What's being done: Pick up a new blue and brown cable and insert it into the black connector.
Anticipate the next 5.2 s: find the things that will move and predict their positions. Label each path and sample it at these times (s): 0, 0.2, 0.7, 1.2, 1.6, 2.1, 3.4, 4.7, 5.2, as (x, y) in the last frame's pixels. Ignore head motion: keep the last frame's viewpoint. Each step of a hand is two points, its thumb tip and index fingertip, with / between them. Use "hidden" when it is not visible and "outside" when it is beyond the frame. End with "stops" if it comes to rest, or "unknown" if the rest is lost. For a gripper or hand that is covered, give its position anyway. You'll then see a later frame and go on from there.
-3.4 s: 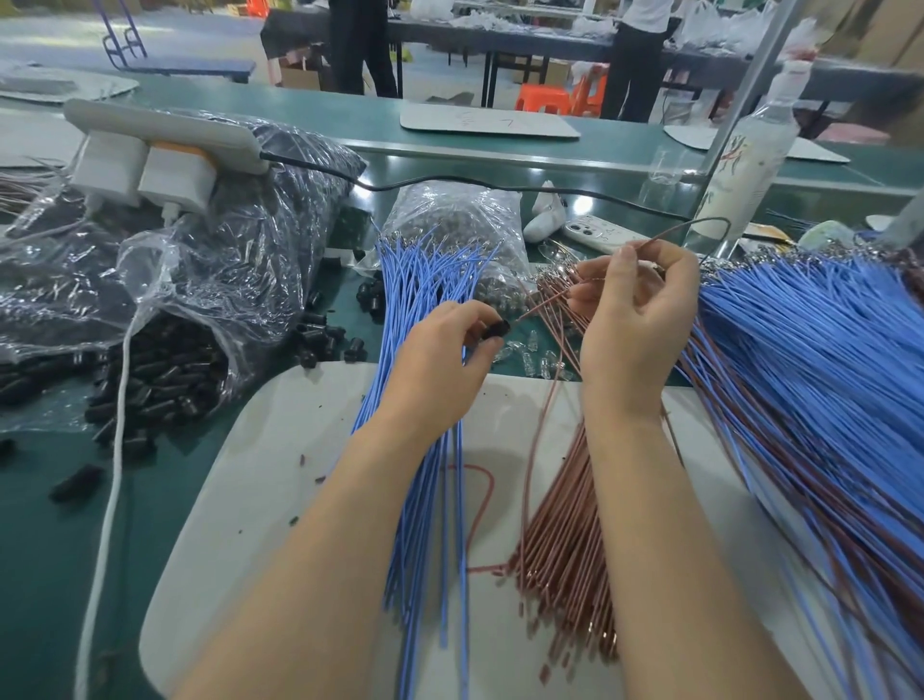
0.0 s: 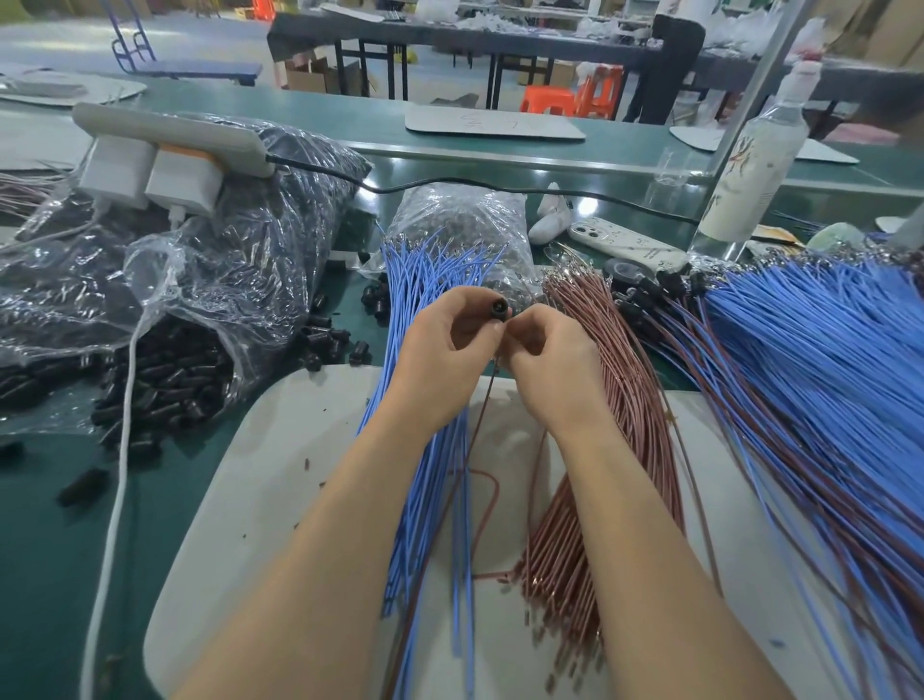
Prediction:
black connector: (500, 307) (501, 317) (471, 290) (461, 305) (458, 309) (477, 311) (496, 315) (491, 322) (498, 331)
brown cable: (443, 512) (442, 513) (439, 515) (433, 518) (434, 525) (431, 522) (424, 533) (420, 537) (420, 542)
blue cable: (435, 520) (434, 521) (432, 522) (426, 525) (427, 524) (424, 522) (419, 530) (414, 534) (414, 539)
small clear bulb: hidden hidden hidden hidden hidden (518, 305) hidden (507, 315) (514, 326)
left hand: (493, 327)/(506, 306) (502, 335)/(512, 311) (475, 305)/(483, 286) (455, 313)/(474, 293) (452, 323)/(475, 299) (472, 323)/(492, 304) (487, 329)/(499, 339) (482, 327)/(489, 325) (489, 318)/(489, 326)
right hand: (463, 335)/(455, 340) (476, 333)/(470, 338) (521, 318)/(514, 321) (527, 337)/(513, 320) (488, 336)/(487, 316) (523, 305)/(520, 302) (490, 321)/(488, 311) (518, 312)/(503, 301) (525, 316)/(511, 309)

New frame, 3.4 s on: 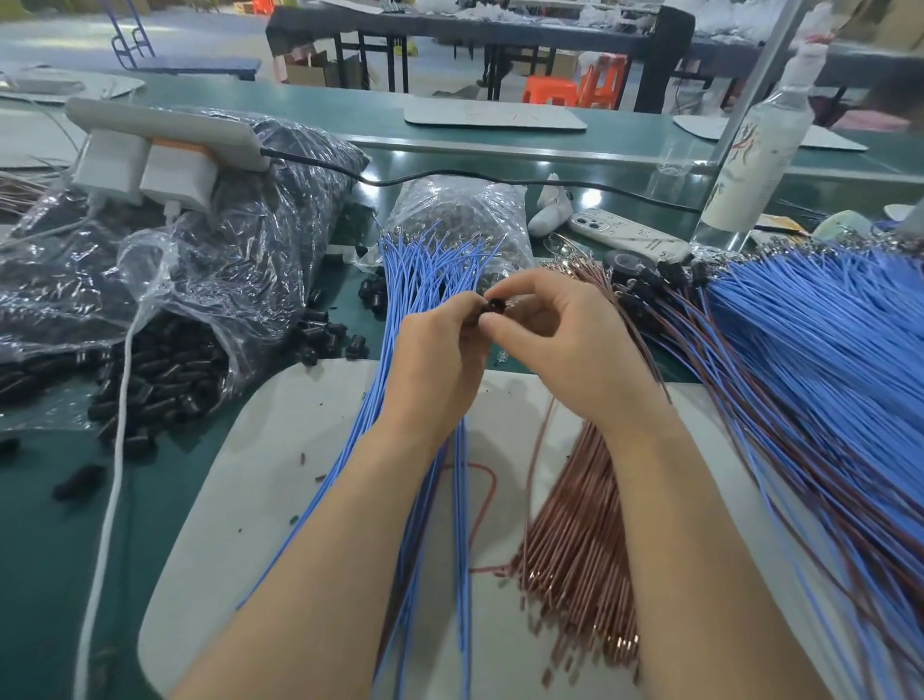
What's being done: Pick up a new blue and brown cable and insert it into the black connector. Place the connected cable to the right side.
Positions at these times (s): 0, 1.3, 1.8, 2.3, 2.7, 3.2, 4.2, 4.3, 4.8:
black connector: (492, 307) (488, 315) (495, 324) (500, 338) (498, 334) (488, 300) hidden hidden hidden
brown cable: (422, 527) (417, 531) (418, 536) (413, 545) (407, 549) (410, 535) hidden hidden hidden
blue cable: (416, 524) (412, 529) (412, 533) (409, 542) (403, 546) (404, 535) (764, 537) hidden hidden
small clear bulb: hidden (503, 308) (511, 318) (519, 331) (513, 328) hidden hidden hidden hidden
left hand: (484, 322)/(496, 331) (479, 320)/(486, 318) (485, 311)/(486, 319) (506, 345)/(505, 333) (500, 341)/(504, 335) (494, 310)/(498, 311) (752, 331)/(705, 351) (714, 269)/(687, 311) (312, 213)/(319, 209)
right hand: (486, 314)/(484, 304) (514, 305)/(499, 293) (521, 308)/(508, 301) (522, 325)/(512, 316) (519, 326)/(507, 320) (508, 284)/(493, 283) (744, 374)/(757, 364) (703, 304)/(708, 297) (385, 290)/(375, 280)

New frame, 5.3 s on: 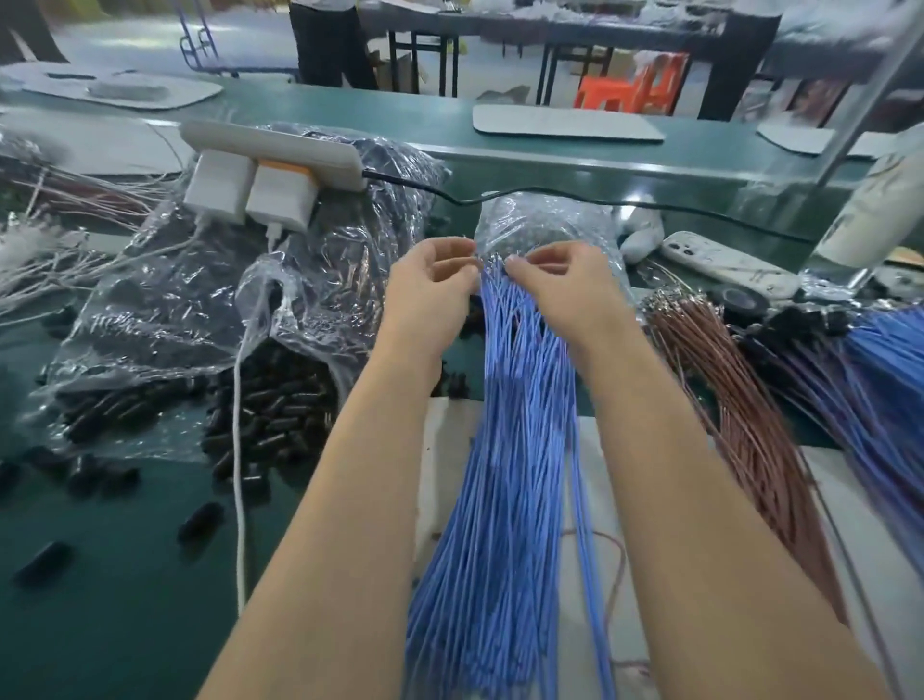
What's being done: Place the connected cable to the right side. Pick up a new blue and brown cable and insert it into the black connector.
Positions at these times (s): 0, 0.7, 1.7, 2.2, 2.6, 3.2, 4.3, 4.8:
black connector: hidden (557, 306) (639, 359) (583, 353) (584, 353) (587, 353) (615, 356) (587, 310)
blue cable: hidden (567, 537) (807, 328) (814, 313) (806, 311) (808, 307) (783, 311) (637, 255)
left hand: (474, 272)/(481, 250) (571, 314)/(559, 320) (634, 370)/(642, 371) (581, 359)/(596, 342) (583, 357)/(599, 341) (579, 359)/(599, 340) (611, 364)/(614, 336) (578, 312)/(606, 330)
right hand: (503, 255)/(519, 258) (536, 405)/(573, 389) (766, 315)/(758, 316) (744, 307)/(710, 325) (732, 300)/(701, 332) (726, 300)/(684, 340) (681, 312)/(658, 346) (599, 347)/(601, 301)

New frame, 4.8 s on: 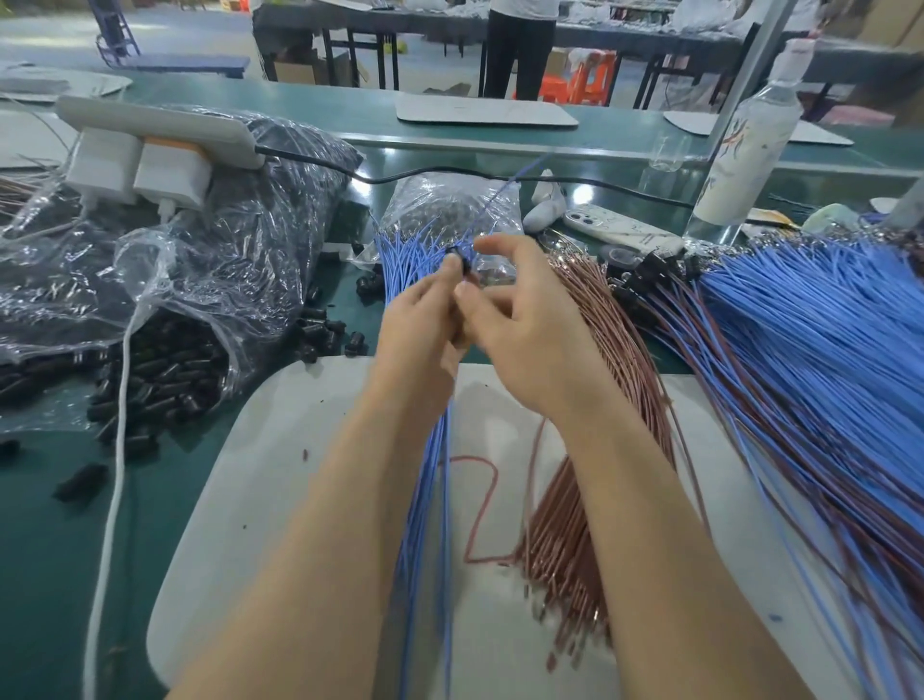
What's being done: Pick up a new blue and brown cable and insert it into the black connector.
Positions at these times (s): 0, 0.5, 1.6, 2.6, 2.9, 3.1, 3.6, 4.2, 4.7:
black connector: (459, 260) hidden (480, 281) (414, 274) (450, 278) (464, 281) (469, 278) (535, 314) (510, 307)
blue cable: (488, 202) (449, 458) (463, 482) (421, 488) (441, 487) (445, 488) (444, 488) (451, 499) (442, 489)
brown cable: hidden hidden hidden hidden (560, 436) (565, 445) (563, 432) (665, 264) (651, 266)
left hand: (453, 262)/(477, 276) (453, 287)/(472, 282) (483, 294)/(480, 290) (410, 283)/(423, 258) (454, 281)/(455, 269) (468, 286)/(475, 288) (476, 286)/(481, 283) (531, 327)/(541, 321) (512, 320)/(516, 309)
right hand: (455, 283)/(459, 244) (429, 286)/(431, 310) (475, 314)/(472, 326) (532, 320)/(555, 318) (558, 337)/(574, 329) (573, 341)/(574, 325) (579, 308)/(573, 289) (614, 257)/(602, 266) (570, 273)/(567, 271)

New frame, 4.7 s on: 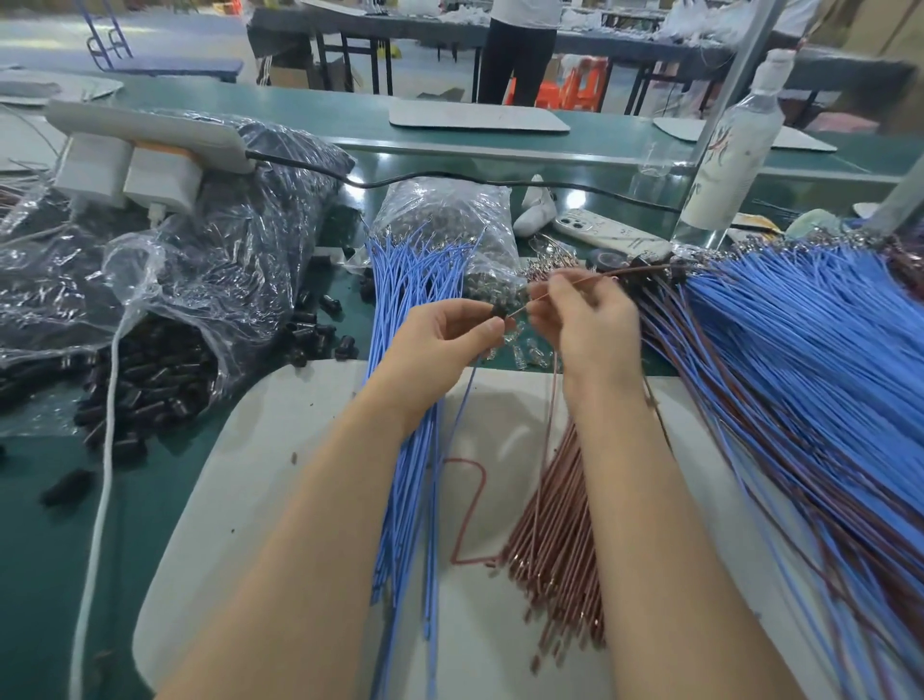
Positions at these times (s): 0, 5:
brown cable: (635, 270) (481, 502)
right hand: (557, 277)/(553, 275) (523, 325)/(507, 321)

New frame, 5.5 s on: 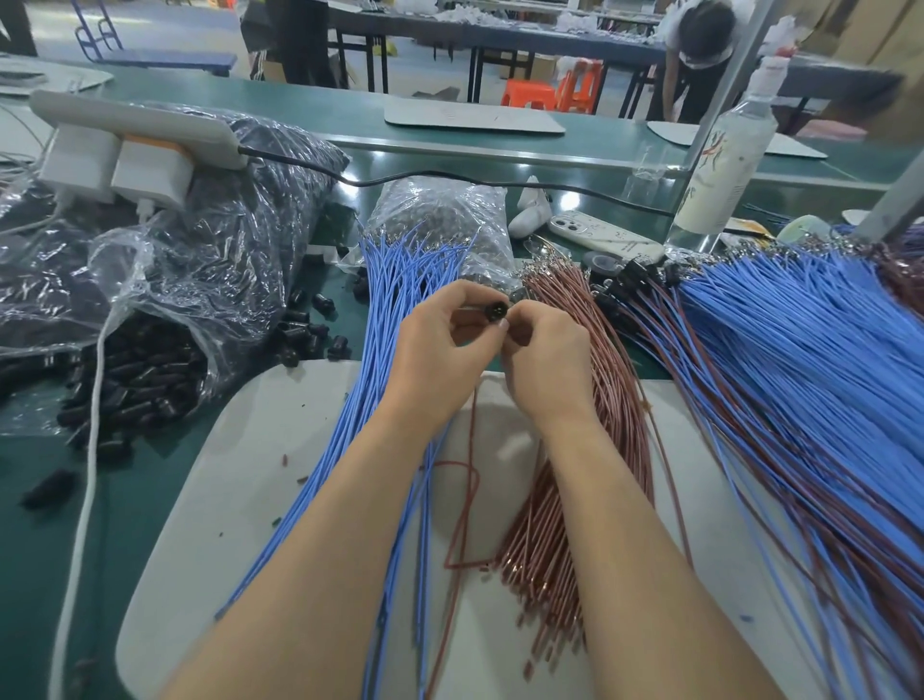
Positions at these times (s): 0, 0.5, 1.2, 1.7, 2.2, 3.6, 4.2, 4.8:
black connector: hidden (488, 300) (454, 295) (465, 301) (471, 300) (478, 310) (489, 320) (489, 321)
blue cable: (414, 498) (412, 498) (404, 504) (406, 510) (405, 520) (401, 526) stops
brown cable: (468, 505) (457, 498) (443, 496) (442, 496) (432, 505) (431, 512) (433, 517) (431, 522)
small clear bulb: hidden hidden (478, 331) (479, 298) hidden (493, 306) (505, 313) (506, 313)
right hand: (507, 330)/(491, 332) (485, 332)/(482, 337) (485, 343)/(489, 327) (481, 304)/(476, 296) (461, 300)/(476, 302) (502, 302)/(495, 299) (512, 311)/(508, 306) (513, 307)/(512, 304)

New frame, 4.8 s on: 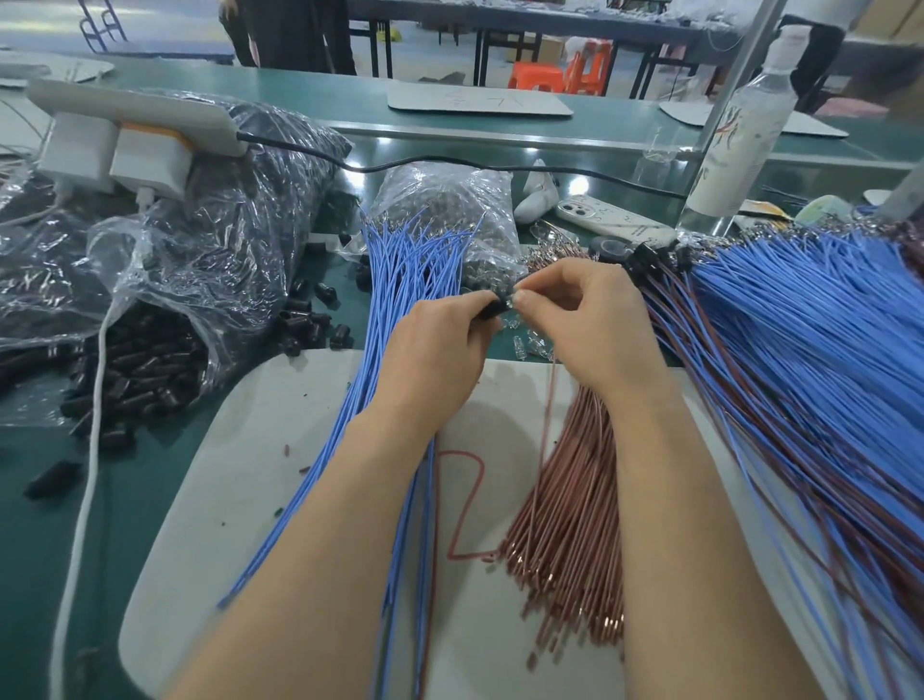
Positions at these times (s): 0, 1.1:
black connector: (494, 307) (466, 289)
small clear bulb: (511, 299) (482, 282)
left hand: (495, 308)/(498, 305) (473, 299)/(484, 286)
right hand: (518, 293)/(517, 290) (486, 283)/(475, 269)

